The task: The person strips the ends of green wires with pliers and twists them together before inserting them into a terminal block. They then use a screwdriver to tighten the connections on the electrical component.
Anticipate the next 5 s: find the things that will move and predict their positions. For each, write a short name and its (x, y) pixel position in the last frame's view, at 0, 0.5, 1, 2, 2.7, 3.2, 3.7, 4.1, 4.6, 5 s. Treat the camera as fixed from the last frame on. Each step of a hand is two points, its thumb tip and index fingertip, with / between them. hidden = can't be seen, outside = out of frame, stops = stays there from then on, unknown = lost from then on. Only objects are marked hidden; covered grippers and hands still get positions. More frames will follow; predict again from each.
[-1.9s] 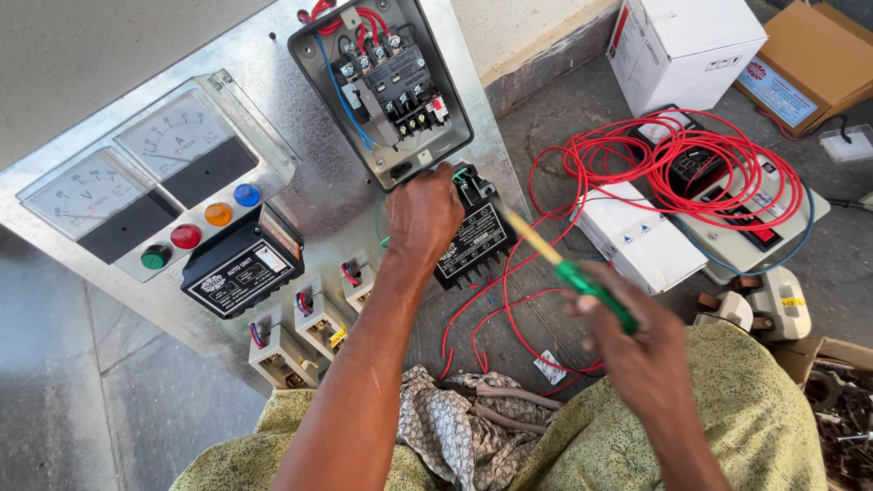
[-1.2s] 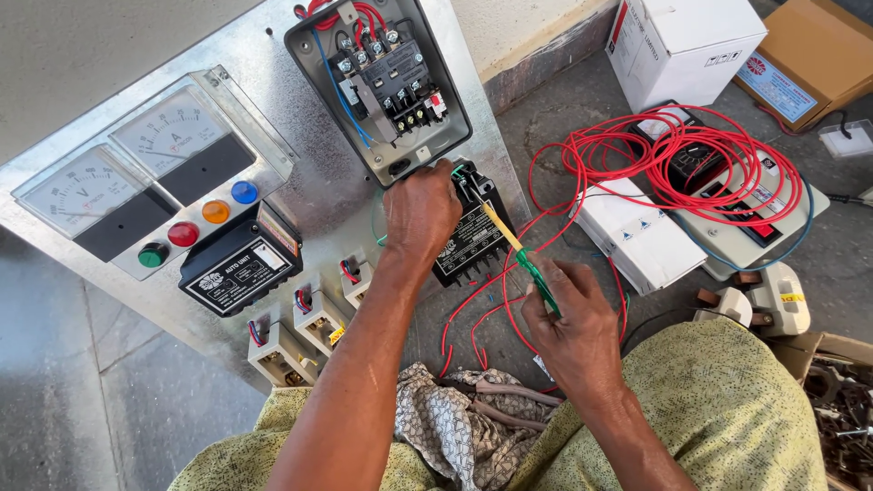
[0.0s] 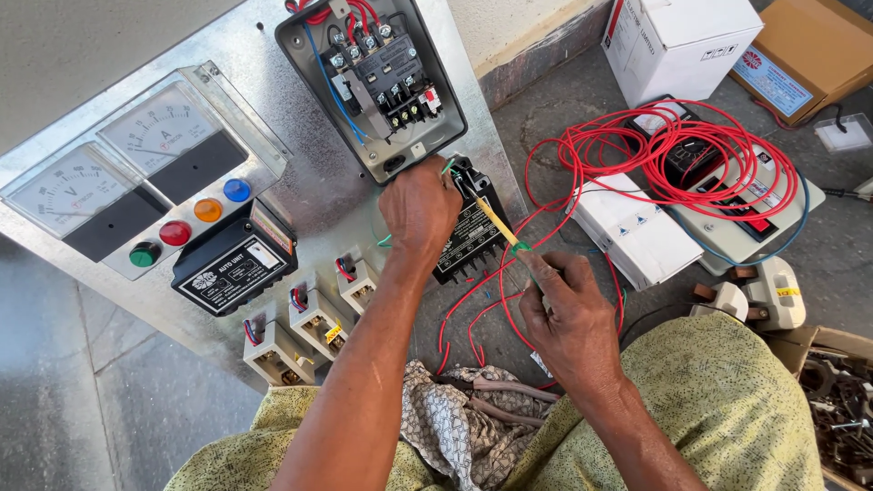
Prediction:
green-handled screwdriver with yellow shaft: (516, 244) (517, 243) (516, 242) (506, 240) (511, 232) (512, 233) (516, 231) (519, 227) stops
thin green wire: (385, 237) (383, 229) (383, 231) (377, 206) (376, 207) (375, 207) (378, 209) (380, 206) stops
right hand: (531, 291)/(525, 250) (531, 286)/(525, 249) (529, 286)/(523, 249) (507, 253)/(530, 243) (510, 246)/(534, 251) (517, 256)/(536, 242) (517, 244)/(539, 245) (519, 241)/(540, 242) (526, 239)/(544, 237) (525, 239)/(545, 237)

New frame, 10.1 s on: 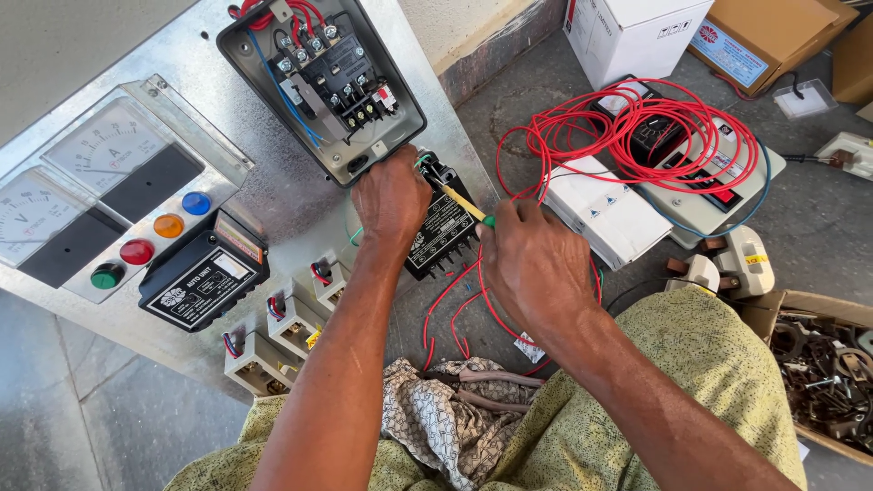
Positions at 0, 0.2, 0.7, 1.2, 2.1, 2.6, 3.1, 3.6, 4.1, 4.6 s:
left hand: (408, 170)/(414, 156) (408, 170)/(414, 155) (408, 170)/(414, 155) (408, 171)/(412, 154) (410, 169)/(413, 153) (409, 172)/(412, 154) (413, 172)/(415, 154) (425, 197)/(405, 146) (433, 189)/(402, 155) (433, 188)/(405, 160)
right hand: (485, 234)/(506, 228) (483, 234)/(506, 230) (484, 242)/(504, 224) (477, 243)/(502, 228) (484, 235)/(511, 227) (478, 242)/(502, 226) (475, 242)/(501, 248) (485, 235)/(508, 228) (485, 223)/(513, 216) (484, 244)/(489, 225)

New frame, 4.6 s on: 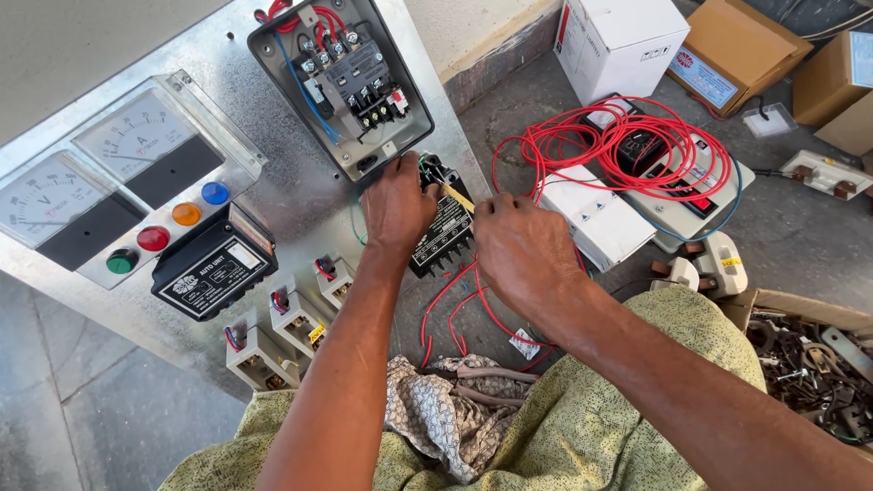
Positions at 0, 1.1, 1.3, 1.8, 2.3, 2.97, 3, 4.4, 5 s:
right hand: (490, 236)/(495, 219) (498, 230)/(509, 219) (492, 210)/(511, 228) (489, 216)/(500, 201) (487, 199)/(505, 226) (481, 224)/(492, 215) (481, 224)/(492, 215) (477, 223)/(507, 226) (479, 209)/(497, 200)

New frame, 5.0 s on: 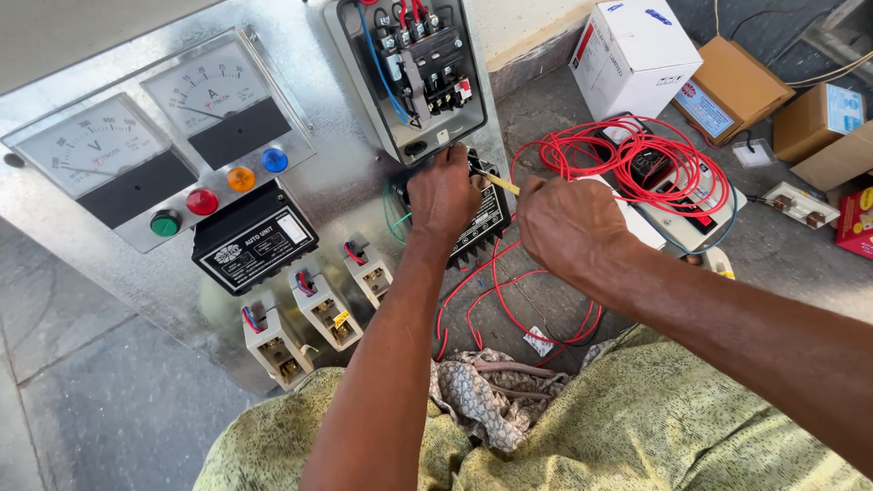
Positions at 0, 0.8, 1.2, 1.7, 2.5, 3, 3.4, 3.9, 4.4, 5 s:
green-handled screwdriver with yellow shaft: (524, 195) (522, 195) (525, 214) (550, 243) (531, 241) (543, 219) (540, 219) (547, 202) (551, 197) (545, 236)
thin green wire: (390, 206) (393, 209) (404, 212) (442, 147) (402, 193) (392, 196) stops
left hand: (484, 176)/(460, 158) (481, 175)/(463, 153) (468, 185)/(468, 160) (434, 164)/(437, 144) (446, 195)/(461, 173) (442, 199)/(454, 181) (451, 192)/(454, 177) (451, 181)/(454, 162) (456, 176)/(452, 161) (448, 183)/(448, 163)
right hand: (534, 204)/(549, 197) (523, 197)/(552, 223) (526, 216)/(543, 245) (551, 253)/(542, 271) (531, 254)/(528, 256) (543, 243)/(544, 221) (537, 246)/(541, 223) (537, 217)/(553, 216) (540, 214)/(552, 204) (545, 260)/(552, 250)

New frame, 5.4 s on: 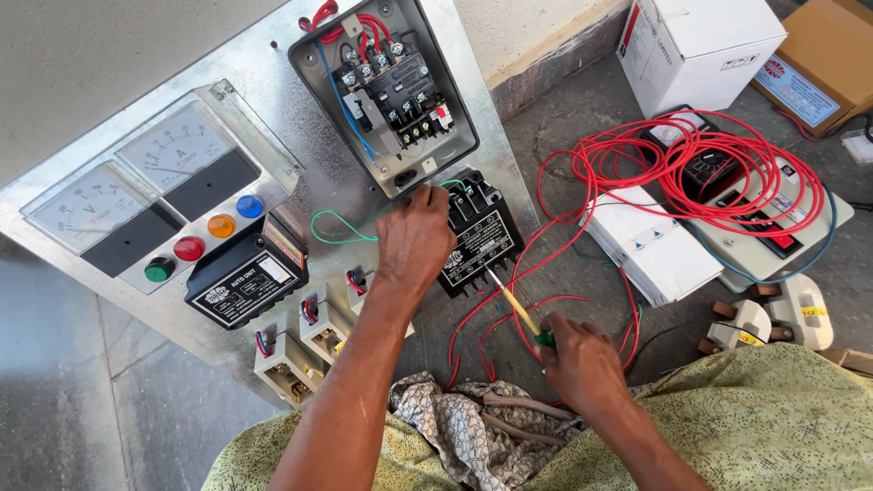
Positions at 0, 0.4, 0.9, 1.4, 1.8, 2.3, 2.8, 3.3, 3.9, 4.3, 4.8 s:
green-handled screwdriver with yellow shaft: (532, 327) (531, 330) (530, 328) (522, 349) stops
thin green wire: (370, 235) (373, 235) (373, 234) (373, 232) (380, 249) (379, 255) (372, 233) (375, 225) stops
left hand: (435, 219)/(437, 198) (440, 220)/(446, 187) (442, 219)/(448, 189) (444, 223)/(445, 187) (443, 213)/(443, 188) (446, 224)/(446, 208) (446, 214)/(442, 185) stops
right hand: (542, 349)/(549, 332) (537, 354)/(547, 336) (536, 351)/(543, 331) (515, 257)/(518, 243) (460, 204)/(458, 186) (465, 194)/(468, 186) (461, 193)/(457, 179) (464, 190)/(462, 180) stops

